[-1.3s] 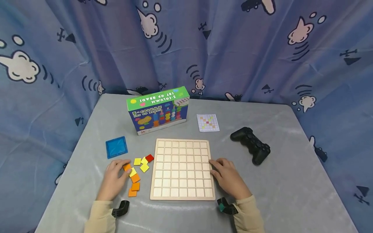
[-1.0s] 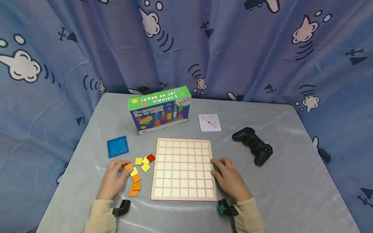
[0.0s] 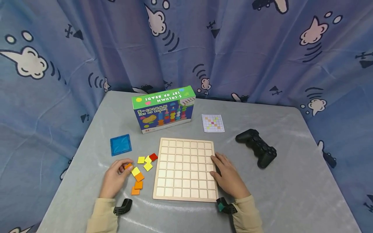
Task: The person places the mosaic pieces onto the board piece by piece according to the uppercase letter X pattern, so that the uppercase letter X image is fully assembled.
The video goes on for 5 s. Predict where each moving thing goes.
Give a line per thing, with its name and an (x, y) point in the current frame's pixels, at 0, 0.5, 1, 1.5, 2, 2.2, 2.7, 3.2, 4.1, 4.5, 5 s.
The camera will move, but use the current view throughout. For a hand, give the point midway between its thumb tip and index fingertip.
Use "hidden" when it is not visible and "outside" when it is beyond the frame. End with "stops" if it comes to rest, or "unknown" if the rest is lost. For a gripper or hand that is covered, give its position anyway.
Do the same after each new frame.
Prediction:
orange square tile: (128, 166) (142, 151) (167, 145) (171, 149) stops
orange square tile: (135, 192) (135, 192) hidden hidden hidden hidden hidden hidden (134, 190) (129, 191) (139, 174)
left hand: (139, 164) (150, 151) (174, 146) (178, 149) (179, 149) (179, 150) (179, 150) (159, 150) (146, 185) (139, 187) (151, 174)

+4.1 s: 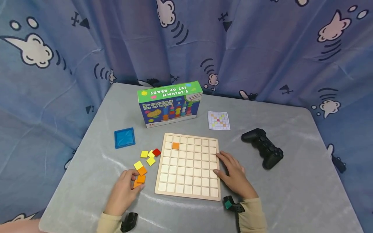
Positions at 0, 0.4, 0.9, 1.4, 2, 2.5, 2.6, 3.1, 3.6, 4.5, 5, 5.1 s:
orange square tile: (137, 184) (131, 185) (142, 169) (177, 155) (196, 147) (205, 149) stops
left hand: (148, 180) (142, 182) (154, 169) (188, 156) (207, 149) (215, 150) (215, 150) (216, 151) (216, 151) (154, 157) (145, 164) (144, 165)
right hand: (221, 161) (221, 161) (222, 159) (221, 154) stops

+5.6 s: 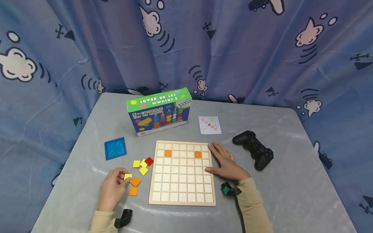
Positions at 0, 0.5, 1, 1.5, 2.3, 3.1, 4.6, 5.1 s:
yellow square tile: (128, 177) (129, 171) (151, 159) (174, 158) stops
left hand: (135, 176) (136, 171) (157, 159) (180, 158) (182, 160) (182, 160) (145, 163) (143, 163)

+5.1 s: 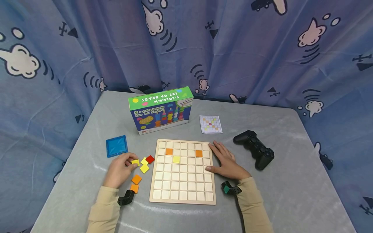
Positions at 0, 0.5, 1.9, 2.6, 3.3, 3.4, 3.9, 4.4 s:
yellow square tile: (135, 162) (150, 149) (193, 160) stops
left hand: (144, 162) (158, 148) (200, 160) (198, 159) (199, 159) (198, 159) (163, 154) (158, 157)

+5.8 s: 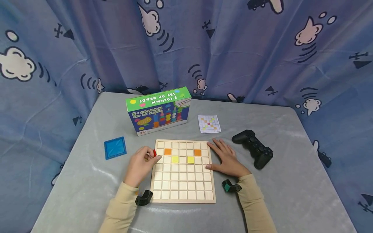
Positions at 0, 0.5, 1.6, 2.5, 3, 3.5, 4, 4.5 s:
red square tile: (154, 153) (176, 162) (182, 166) stops
yellow square tile: (144, 170) (144, 170) (144, 170) (144, 170) (144, 169) (144, 169) (142, 170) (155, 167)
left hand: (163, 157) (186, 163) (193, 169) (191, 168) (170, 161) (153, 168) (152, 170) (162, 168)

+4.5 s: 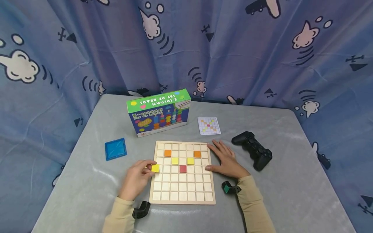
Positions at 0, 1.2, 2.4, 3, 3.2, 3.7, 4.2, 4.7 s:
yellow square tile: (155, 168) (174, 177) stops
yellow square tile: (146, 163) (146, 163) (146, 163) (146, 163) (145, 164) (146, 163) (159, 159) (177, 162)
left hand: (162, 169) (181, 178) (181, 173) (154, 160) (154, 162) (155, 164) (166, 161) (185, 163)

